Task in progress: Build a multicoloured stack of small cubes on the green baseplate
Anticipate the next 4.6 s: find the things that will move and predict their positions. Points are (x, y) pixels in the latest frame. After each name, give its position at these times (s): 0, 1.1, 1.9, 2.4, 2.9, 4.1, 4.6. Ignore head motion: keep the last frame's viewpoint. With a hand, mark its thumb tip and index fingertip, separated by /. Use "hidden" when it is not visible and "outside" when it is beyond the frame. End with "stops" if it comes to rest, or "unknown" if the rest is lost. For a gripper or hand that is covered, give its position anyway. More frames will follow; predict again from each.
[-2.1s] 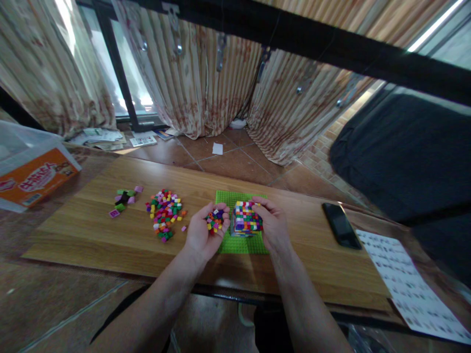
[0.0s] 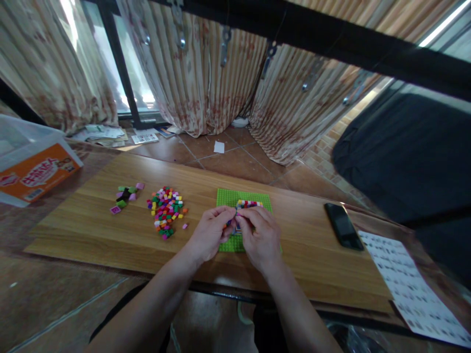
handful of small multicoloured cubes: (229, 225) (219, 221) (219, 220) (219, 221) (219, 220) (220, 221) (224, 228)
small pink cube: (236, 213) (260, 205) (250, 204) (249, 204) (251, 205) (251, 204) hidden
left hand: (240, 210)/(234, 220) (230, 208)/(228, 214) (228, 208)/(228, 214) (228, 208)/(228, 213) (227, 208)/(228, 214) (231, 209)/(231, 216) (239, 213)/(234, 220)
right hand: (239, 216)/(234, 215) (265, 208)/(260, 202) (257, 208)/(251, 206) (255, 206)/(251, 205) (257, 209)/(251, 207) (260, 208)/(252, 205) (234, 219)/(232, 209)

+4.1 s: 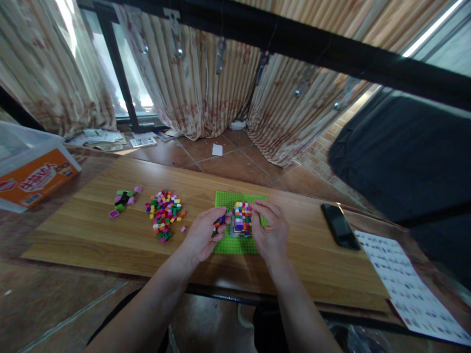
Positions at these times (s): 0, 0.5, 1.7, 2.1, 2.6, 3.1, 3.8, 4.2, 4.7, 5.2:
right hand: (257, 210)/(249, 207) (231, 222)/(229, 212) (252, 213)/(254, 212) (260, 208)/(257, 206) (264, 208)/(260, 203) (260, 208)/(262, 208) (260, 210)/(255, 209) (256, 208)/(250, 207) (250, 208)/(244, 207) (251, 212)/(243, 207)

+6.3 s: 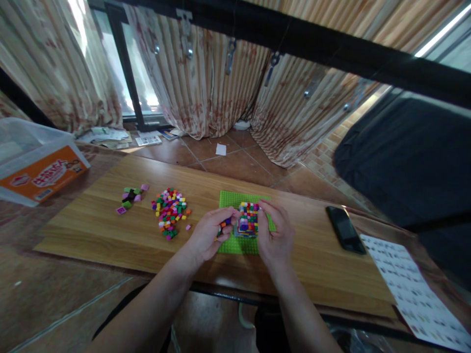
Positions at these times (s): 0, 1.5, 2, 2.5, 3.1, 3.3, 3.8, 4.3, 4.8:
small pink cube: (257, 207) (262, 207) (261, 207) (262, 206) (262, 208) (258, 208) (246, 208) (246, 209) hidden
right hand: (263, 212)/(257, 205) (263, 210)/(261, 207) (261, 211)/(260, 208) (264, 210)/(262, 206) (265, 210)/(258, 204) (260, 211)/(256, 207) (251, 209)/(245, 209) (254, 211)/(245, 206) (259, 205)/(258, 198)

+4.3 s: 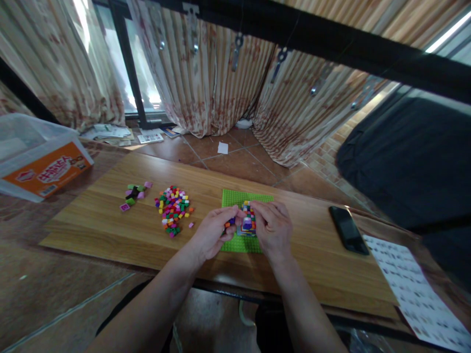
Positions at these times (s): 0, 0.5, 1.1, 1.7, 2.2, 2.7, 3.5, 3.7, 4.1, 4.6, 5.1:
handful of small multicoloured cubes: (230, 224) (230, 224) (230, 225) (230, 224) (225, 221) (220, 212) (221, 213) (220, 213) (222, 216) (223, 219) (231, 219)
small yellow cube: hidden hidden hidden hidden hidden (226, 216) (229, 217) (256, 204) (248, 202) stops
left hand: (241, 209)/(245, 218) (243, 209)/(245, 219) (243, 210)/(245, 218) (243, 211)/(245, 219) (233, 203)/(239, 212) (215, 195)/(227, 194) (217, 197)/(229, 195) (215, 197)/(225, 196) (218, 200)/(228, 200) (226, 203)/(235, 206) (238, 204)/(245, 206)
right hand: (256, 209)/(248, 205) (262, 204)/(261, 196) (255, 203)/(252, 200) (254, 201)/(250, 204) (271, 201)/(263, 198) (233, 225)/(228, 221) (234, 220)/(227, 217) (261, 208)/(253, 205) (253, 204)/(246, 203) (250, 204)/(245, 205) (250, 204)/(243, 207)

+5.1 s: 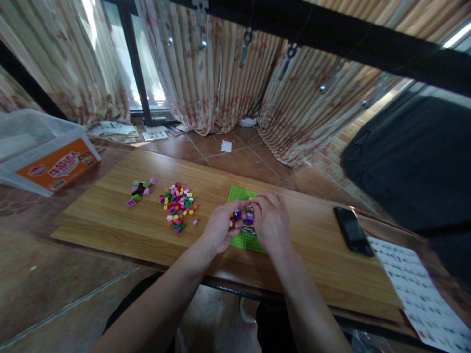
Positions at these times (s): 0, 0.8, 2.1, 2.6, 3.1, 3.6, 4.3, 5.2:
handful of small multicoloured cubes: (235, 217) (237, 217) (237, 216) (234, 215) (223, 208) (226, 208) (235, 219) (234, 220)
small yellow cube: hidden hidden hidden hidden (218, 222) (229, 214) (246, 204) (253, 199)
left hand: (243, 202)/(249, 205) (245, 200)/(251, 207) (244, 201)/(250, 205) (240, 200)/(248, 204) (218, 192)/(231, 188) (226, 195)/(237, 190) (247, 205)/(245, 214) (245, 200)/(247, 203)
right hand: (254, 203)/(247, 205) (254, 201)/(247, 203) (254, 199)/(251, 198) (259, 198)/(254, 197) (238, 218)/(234, 216) (221, 224)/(221, 227) (251, 208)/(247, 205) (259, 198)/(255, 199)

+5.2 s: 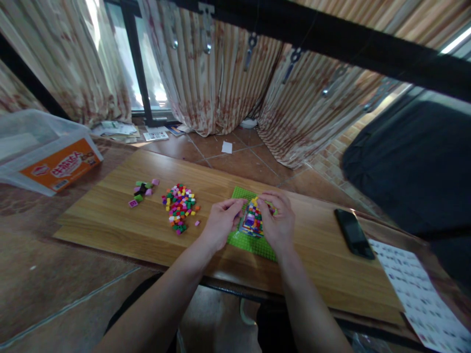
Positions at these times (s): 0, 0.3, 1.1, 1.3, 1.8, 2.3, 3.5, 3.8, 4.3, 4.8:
handful of small multicoloured cubes: (236, 222) hidden hidden hidden hidden (226, 213) (229, 210) (224, 216) (229, 218) (229, 219)
small purple cube: hidden hidden hidden hidden hidden hidden (248, 210) (286, 205) (273, 213) (272, 213)
left hand: (247, 201)/(249, 205) (249, 203)/(252, 206) (250, 209)/(258, 206) (250, 209)/(258, 206) (249, 210)/(256, 208) (232, 198)/(240, 195) (228, 196)/(239, 188) (227, 202)/(235, 202) (233, 205)/(240, 208) (233, 206)/(241, 208)
right hand: (261, 200)/(257, 201) (258, 203)/(254, 202) (257, 206)/(251, 204) (257, 207)/(251, 204) (261, 207)/(249, 205) (280, 208)/(273, 201) (251, 213)/(248, 211) (288, 208)/(286, 206) (275, 215)/(274, 214) (273, 214)/(274, 215)

